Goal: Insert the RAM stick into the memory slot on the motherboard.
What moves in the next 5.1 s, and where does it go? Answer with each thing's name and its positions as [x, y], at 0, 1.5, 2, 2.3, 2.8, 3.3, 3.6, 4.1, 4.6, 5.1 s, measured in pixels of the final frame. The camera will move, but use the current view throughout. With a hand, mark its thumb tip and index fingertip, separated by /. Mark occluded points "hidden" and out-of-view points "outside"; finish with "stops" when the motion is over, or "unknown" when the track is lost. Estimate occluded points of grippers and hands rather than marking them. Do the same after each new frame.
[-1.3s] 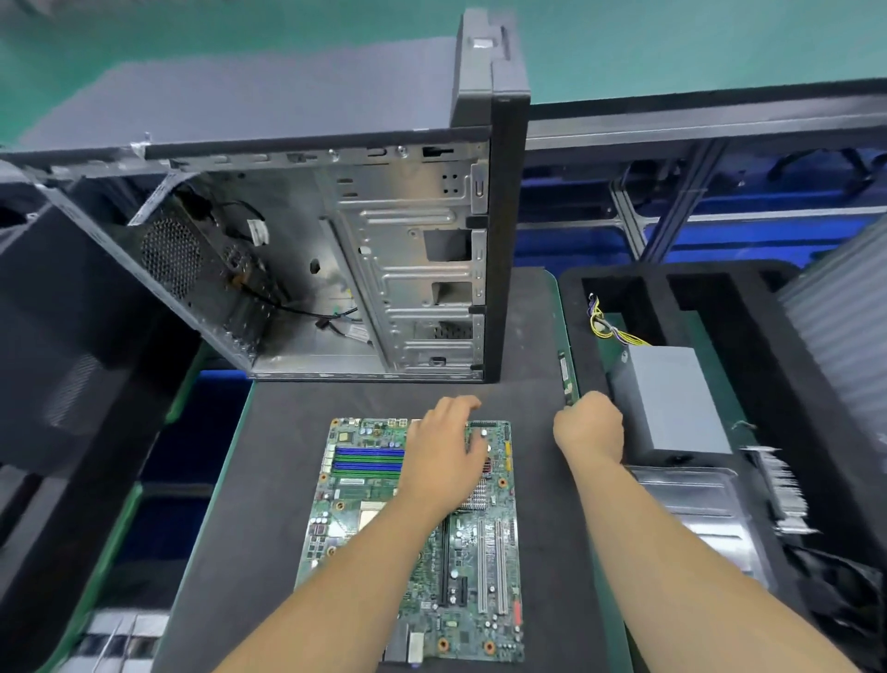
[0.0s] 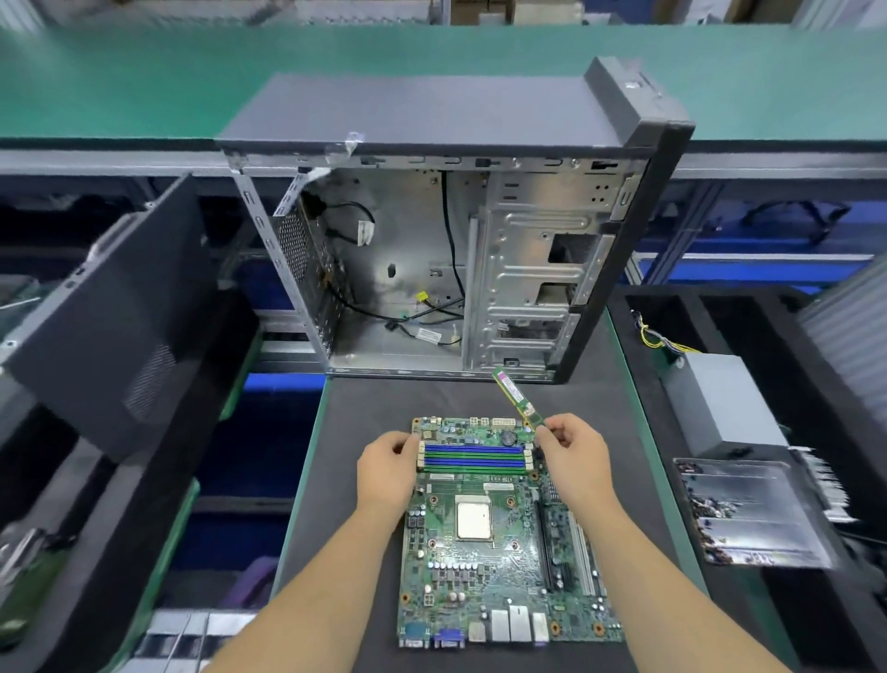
green RAM stick: [517, 398] [467, 434] [465, 434] [463, 434] [470, 435] [475, 437] [475, 437] [476, 439] [474, 443] [473, 446]
left hand: [411, 436]/[417, 441] [421, 411]/[434, 410] [410, 425]/[430, 427] [413, 425]/[427, 430] [427, 430]/[431, 435] [421, 431]/[431, 438] [422, 431]/[430, 437] [424, 432]/[431, 439] [448, 431]/[414, 423] [456, 437]/[411, 424]
right hand: [540, 432]/[535, 435] [504, 434]/[492, 431] [503, 437]/[492, 434] [500, 436]/[489, 435] [516, 443]/[504, 428] [532, 440]/[523, 443] [531, 432]/[521, 439] [533, 439]/[524, 448] [504, 438]/[533, 452] [495, 441]/[540, 441]

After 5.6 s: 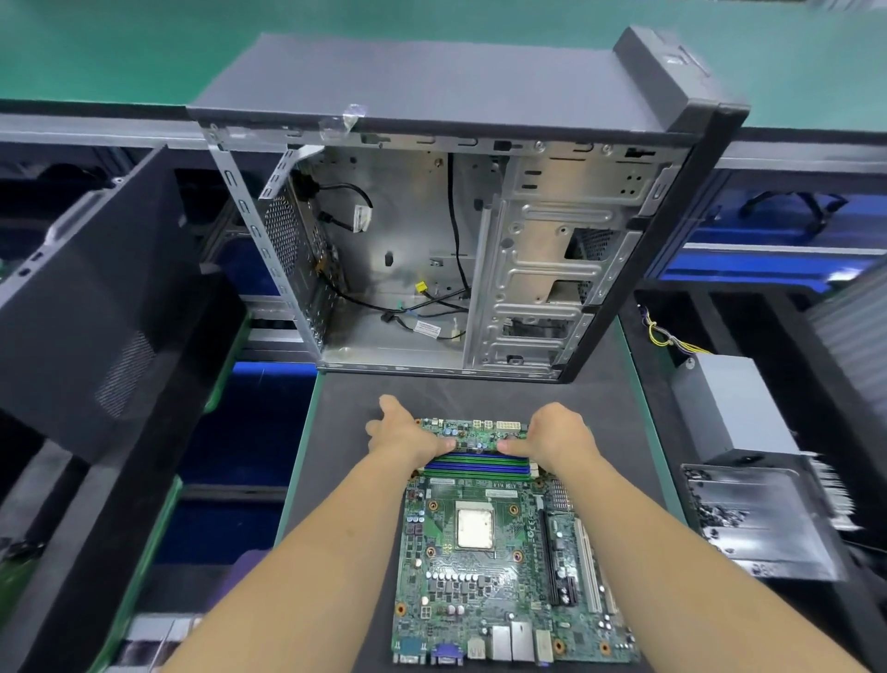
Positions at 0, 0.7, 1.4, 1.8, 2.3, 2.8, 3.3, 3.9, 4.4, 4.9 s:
green RAM stick: [477, 452] [477, 453] [477, 455] [477, 452] [477, 452] [477, 452] [477, 452] [479, 451] [536, 434] [777, 454]
green motherboard: [503, 538] [503, 538] [503, 538] [503, 538] [503, 538] [503, 538] [508, 541] [507, 538] [572, 527] [813, 547]
left hand: [451, 443]/[398, 414] [475, 444]/[405, 416] [474, 445]/[410, 417] [427, 459]/[414, 446] [421, 458]/[414, 447] [408, 445]/[424, 462] [407, 460]/[410, 446] [429, 504]/[420, 482] [486, 488]/[472, 463] [726, 501]/[713, 478]
right hand: [495, 445]/[545, 448] [473, 447]/[524, 444] [476, 448]/[532, 453] [525, 465]/[538, 450] [525, 466]/[538, 449] [531, 453]/[536, 488] [583, 482]/[597, 463] [562, 537]/[613, 513] [623, 516]/[670, 497] [858, 544]/outside

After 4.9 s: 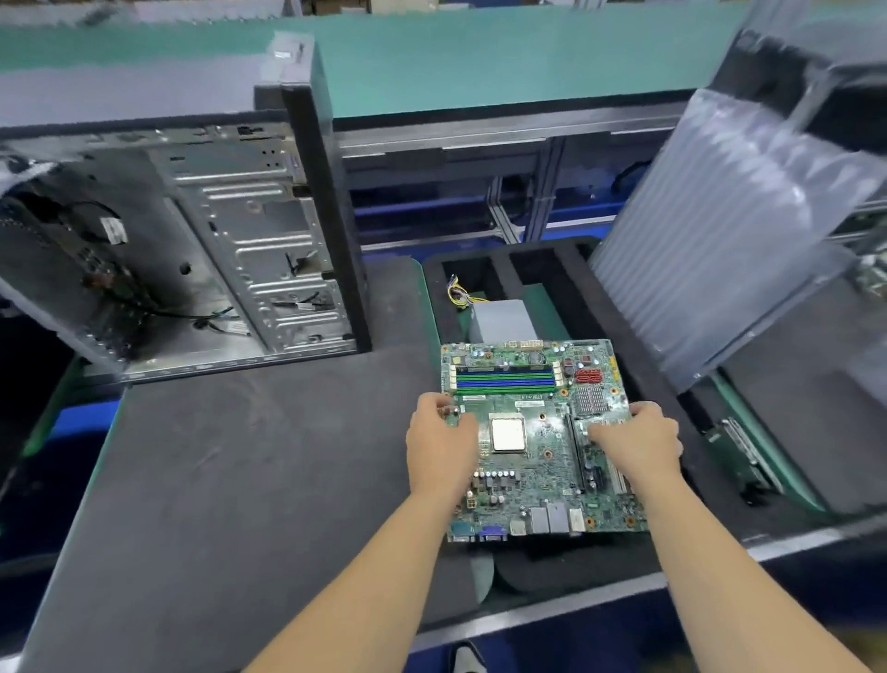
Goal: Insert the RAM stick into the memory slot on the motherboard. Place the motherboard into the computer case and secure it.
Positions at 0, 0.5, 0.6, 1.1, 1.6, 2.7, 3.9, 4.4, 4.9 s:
open gray computer case: [173, 233] [173, 233] [173, 233] [173, 233] [185, 226] [208, 364] [210, 384] [225, 363] [219, 367]
left hand: [464, 416]/[455, 401] [476, 428]/[463, 407] [471, 428]/[454, 403] [250, 326]/[230, 298] [52, 274]/outside [5, 348]/outside [249, 346]/[255, 330] [223, 364]/[232, 339] [164, 439]/[163, 445]
right hand: [588, 431]/[631, 412] [595, 435]/[637, 416] [597, 429]/[639, 407] [335, 310]/[385, 273] [308, 243]/[342, 245] [335, 267]/[375, 301] [199, 448]/[229, 441] [265, 384]/[283, 385] [217, 420]/[260, 448]

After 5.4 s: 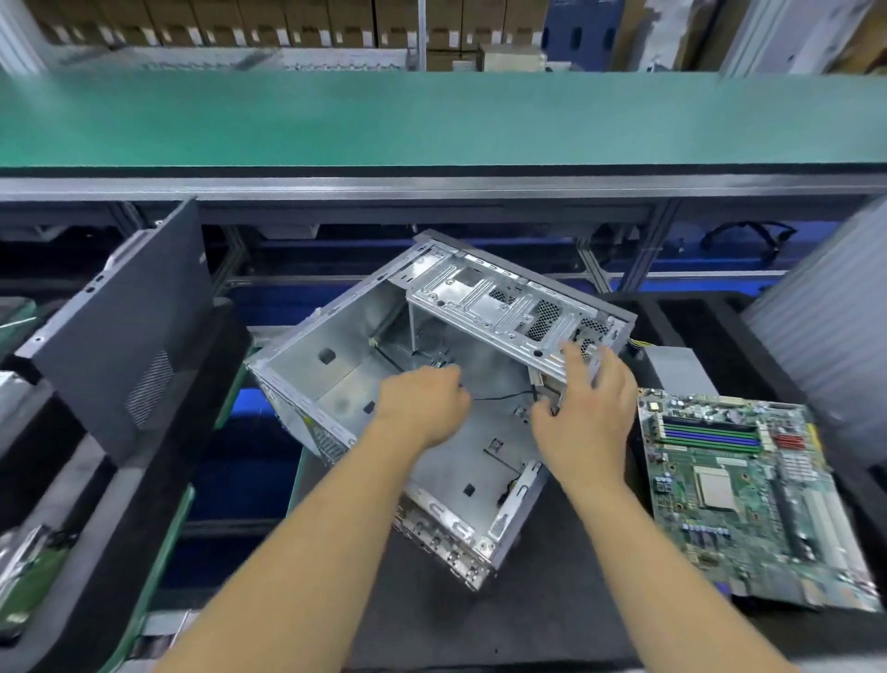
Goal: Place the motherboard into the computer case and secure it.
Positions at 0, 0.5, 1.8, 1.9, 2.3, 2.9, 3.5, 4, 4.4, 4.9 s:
open gray computer case: [450, 400] [471, 420] stops
black cable with white tag: [392, 362] [392, 362] [471, 431] [471, 437] [461, 404] [415, 417] [418, 390] [393, 410] [392, 404] [385, 474]
black cables with colored connectors: [387, 314] [387, 314] [565, 401] [566, 402] [560, 391] [557, 419] [561, 420] [557, 424] stops
left hand: [456, 385]/[450, 392] [536, 489]/[527, 494] [455, 441]/[461, 453] [453, 439]/[459, 446] [457, 387]/[458, 416] [384, 432]/[372, 433] [412, 432]/[406, 416] [406, 451]/[413, 437] [426, 457]/[433, 451] [374, 446]/[378, 433]
right hand: [547, 406]/[561, 354] [602, 385]/[601, 323] [561, 427]/[563, 394] [559, 422]/[553, 403] [498, 407]/[498, 377] [569, 456]/[560, 444] [565, 437]/[557, 435] [556, 438]/[550, 434] [528, 453]/[519, 460] [531, 460]/[533, 470]

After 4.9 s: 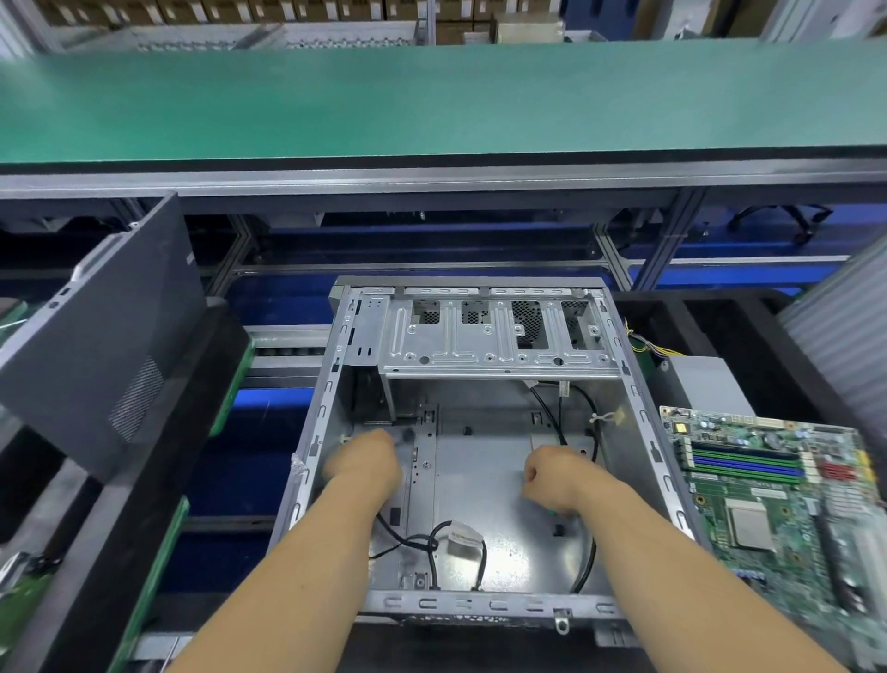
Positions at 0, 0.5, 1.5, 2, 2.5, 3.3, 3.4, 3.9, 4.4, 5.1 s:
black cable with white tag: [377, 511] [360, 454] stops
black cables with colored connectors: [567, 447] [569, 452] [588, 435] [548, 422] [544, 416] [487, 405] [480, 408] [466, 409] [553, 408] [492, 395]
left hand: [370, 468]/[375, 451] [443, 473]/[438, 489] [453, 475]/[443, 487] [501, 447]/[499, 475] [417, 414]/[429, 396] [446, 379]/[446, 375] [461, 375]/[459, 366] [470, 385]/[471, 381] [475, 391]/[478, 390] [486, 408]/[489, 408]
right hand: [542, 485]/[543, 497] [498, 502]/[486, 511] [589, 463]/[576, 461] [546, 393]/[538, 401] [544, 399]/[555, 410] [497, 398]/[496, 397] [490, 385]/[488, 380] [497, 373]/[482, 357] [569, 452]/[565, 458] [499, 406]/[486, 406]

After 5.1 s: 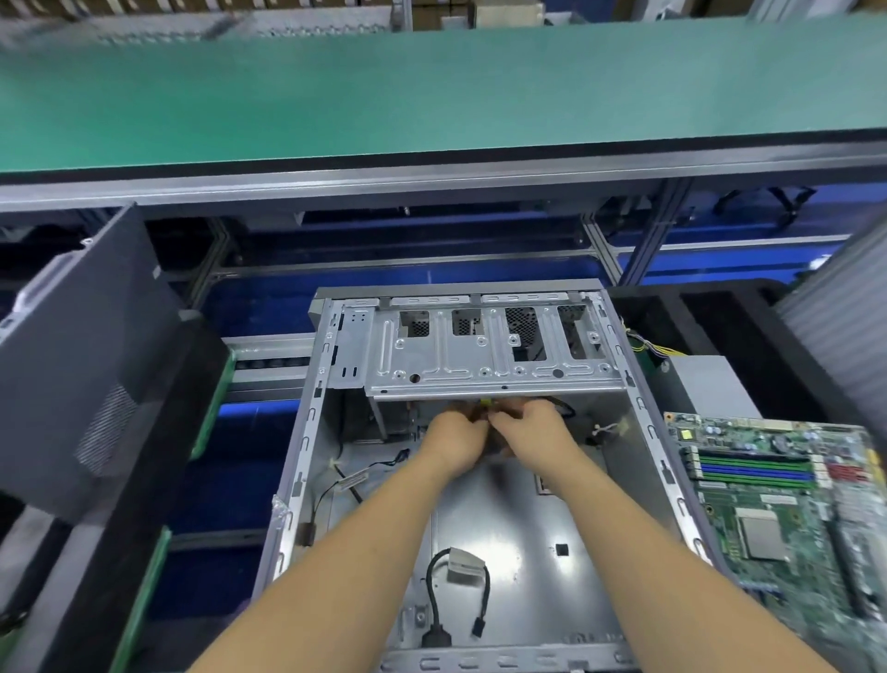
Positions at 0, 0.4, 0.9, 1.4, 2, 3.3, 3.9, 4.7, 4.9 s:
green RAM stick: [754, 457] [754, 457] [754, 457] [754, 457] [754, 457] [754, 457] [754, 457] [754, 457] [766, 443]
black cables with colored connectors: [488, 408] [505, 412] [507, 415] [526, 418] [513, 472] [501, 415] [526, 416] [566, 418] [566, 418]
left hand: [482, 422]/[485, 421] [467, 438]/[466, 423] [453, 390]/[463, 378] [502, 490]/[473, 509] [479, 452]/[476, 467] [454, 430]/[460, 446] [613, 379]/[629, 387] [735, 483]/[647, 448] [749, 459]/[671, 437]
right hand: [496, 420]/[483, 421] [512, 411]/[511, 419] [515, 422]/[515, 432] [496, 512]/[512, 523] [542, 461]/[541, 471] [508, 417]/[504, 426] [607, 346]/[581, 372] [824, 473]/[878, 487] [846, 459]/[885, 482]

